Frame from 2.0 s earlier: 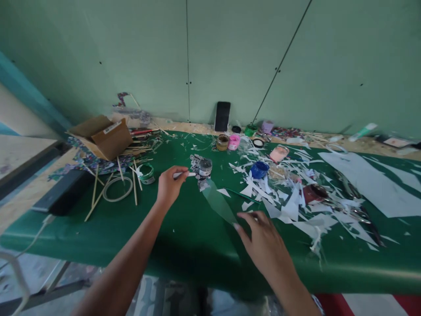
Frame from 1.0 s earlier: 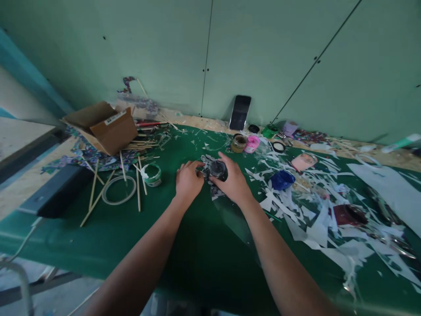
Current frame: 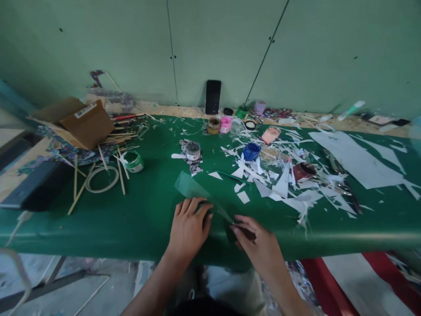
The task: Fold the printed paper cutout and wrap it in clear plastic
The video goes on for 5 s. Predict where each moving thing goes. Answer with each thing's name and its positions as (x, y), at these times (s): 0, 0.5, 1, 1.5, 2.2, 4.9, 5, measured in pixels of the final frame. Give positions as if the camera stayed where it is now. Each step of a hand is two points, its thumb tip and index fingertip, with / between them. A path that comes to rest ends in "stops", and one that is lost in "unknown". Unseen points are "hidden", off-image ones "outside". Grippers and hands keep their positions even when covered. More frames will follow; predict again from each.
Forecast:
clear plastic sheet: (199, 196) (202, 195) (201, 194) (202, 194) (203, 203) (175, 201) (175, 201)
left hand: (207, 214)/(212, 207) (223, 219)/(234, 211) (224, 219)/(229, 217) (223, 218)/(228, 219) (213, 226)/(214, 226) (195, 216)/(197, 206) (195, 216)/(196, 208)
right hand: (234, 226)/(232, 219) (233, 223)/(230, 227) (232, 221)/(230, 218) (234, 219)/(229, 218) (220, 225)/(218, 234) (245, 276)/(249, 279) (241, 267)/(244, 273)

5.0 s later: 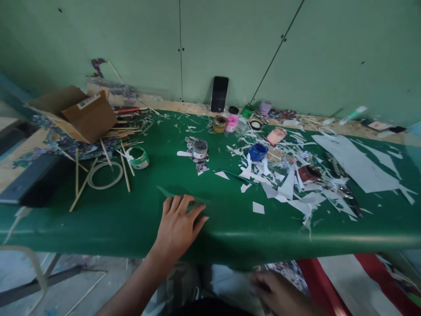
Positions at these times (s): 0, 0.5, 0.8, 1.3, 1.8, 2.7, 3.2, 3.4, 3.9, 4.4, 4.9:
printed paper cutout with white back: (184, 154) (184, 154) (184, 154) (184, 154) (184, 154) (179, 157) (168, 146) (196, 174) (202, 208) stops
clear plastic sheet: (182, 199) (175, 197) (209, 193) (209, 193) (200, 209) (198, 207) (199, 212) (193, 200) (199, 201) stops
left hand: (202, 214)/(203, 207) (194, 211)/(207, 208) (208, 215)/(206, 212) (205, 222)/(205, 225) (184, 205)/(188, 196) (186, 207)/(192, 200) (197, 213)/(193, 203) (192, 206)/(195, 195) (191, 203)/(197, 193) stops
right hand: (247, 266)/(249, 271) (215, 207)/(213, 208) (211, 213)/(205, 216) (210, 216)/(204, 217) (215, 203)/(208, 204) (177, 156)/(180, 152) (167, 146)/(171, 150) (200, 179)/(195, 182) (207, 212)/(198, 213) (212, 213)/(199, 211) (209, 230)/(200, 221)

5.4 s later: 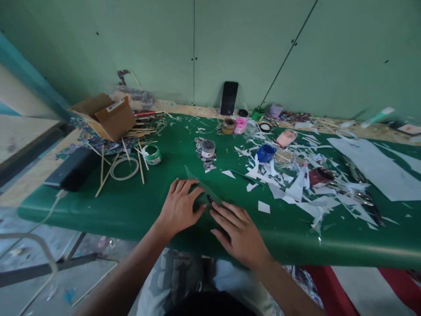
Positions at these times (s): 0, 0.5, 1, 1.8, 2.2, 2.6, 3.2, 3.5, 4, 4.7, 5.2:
printed paper cutout with white back: (211, 201) (243, 235) outside outside outside outside hidden hidden hidden hidden hidden
clear plastic sheet: (207, 195) (224, 214) (231, 300) outside outside outside outside outside outside hidden hidden
left hand: (202, 202)/(203, 192) (201, 239)/(201, 223) (226, 315)/(222, 308) outside outside outside outside outside outside outside outside
right hand: (217, 228)/(210, 214) (256, 236)/(250, 219) outside/(267, 268) outside outside outside outside unknown

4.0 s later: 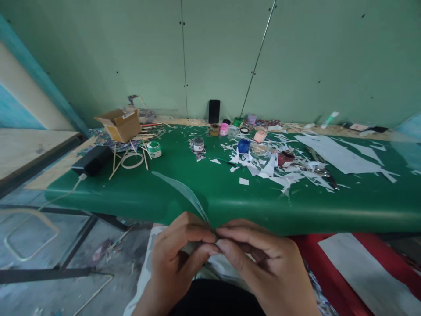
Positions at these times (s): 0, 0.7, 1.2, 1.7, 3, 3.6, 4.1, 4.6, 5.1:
printed paper cutout with white back: (214, 237) (214, 247) (214, 249) (214, 249) (219, 246) (203, 212) (191, 238) hidden hidden
clear plastic sheet: (196, 205) (204, 209) (205, 209) (205, 209) (208, 207) (198, 197) (191, 200) (208, 189) (198, 166)
left hand: (217, 246)/(217, 245) (212, 251)/(209, 250) (214, 253)/(210, 252) (213, 253)/(211, 253) (218, 248)/(216, 246) (195, 204)/(188, 184) (199, 196)/(207, 187) (196, 184)/(203, 184) (198, 170)/(196, 166)
right hand: (220, 241)/(211, 236) (220, 252)/(211, 246) (219, 256)/(210, 250) (220, 256)/(211, 253) (223, 252)/(217, 256) (217, 243)/(206, 246) (220, 228)/(215, 236) (230, 166)/(232, 164) (236, 164)/(237, 158)

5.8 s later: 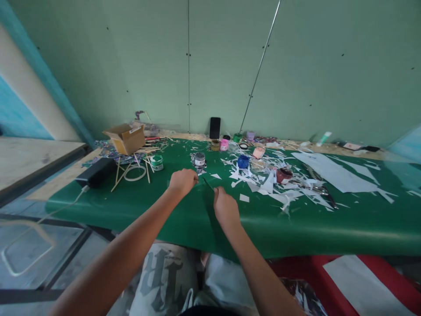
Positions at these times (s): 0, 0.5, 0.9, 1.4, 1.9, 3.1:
printed paper cutout with white back: hidden hidden (169, 187) (201, 217) (208, 227) (209, 232)
clear plastic sheet: (200, 184) (199, 186) (179, 177) (204, 208) (207, 216) (204, 222)
green craft knife: (209, 185) (205, 190) (224, 187) (243, 197) stops
right hand: (216, 191)/(214, 194) (214, 203)/(208, 192) (231, 199)/(225, 189) (210, 208)/(205, 205) (217, 231)/(208, 226) (217, 232)/(210, 239)

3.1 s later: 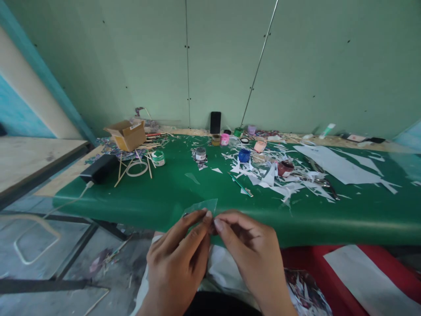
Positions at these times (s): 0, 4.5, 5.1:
printed paper cutout with white back: (210, 221) (201, 186) (200, 190)
clear plastic sheet: (205, 212) (204, 188) (207, 191)
green craft knife: (243, 187) (243, 187) (246, 172)
left hand: (202, 233)/(215, 217) (198, 199)/(211, 197) (211, 201)/(210, 194)
right hand: (217, 221)/(211, 227) (300, 247)/(291, 240) (243, 176)/(244, 176)

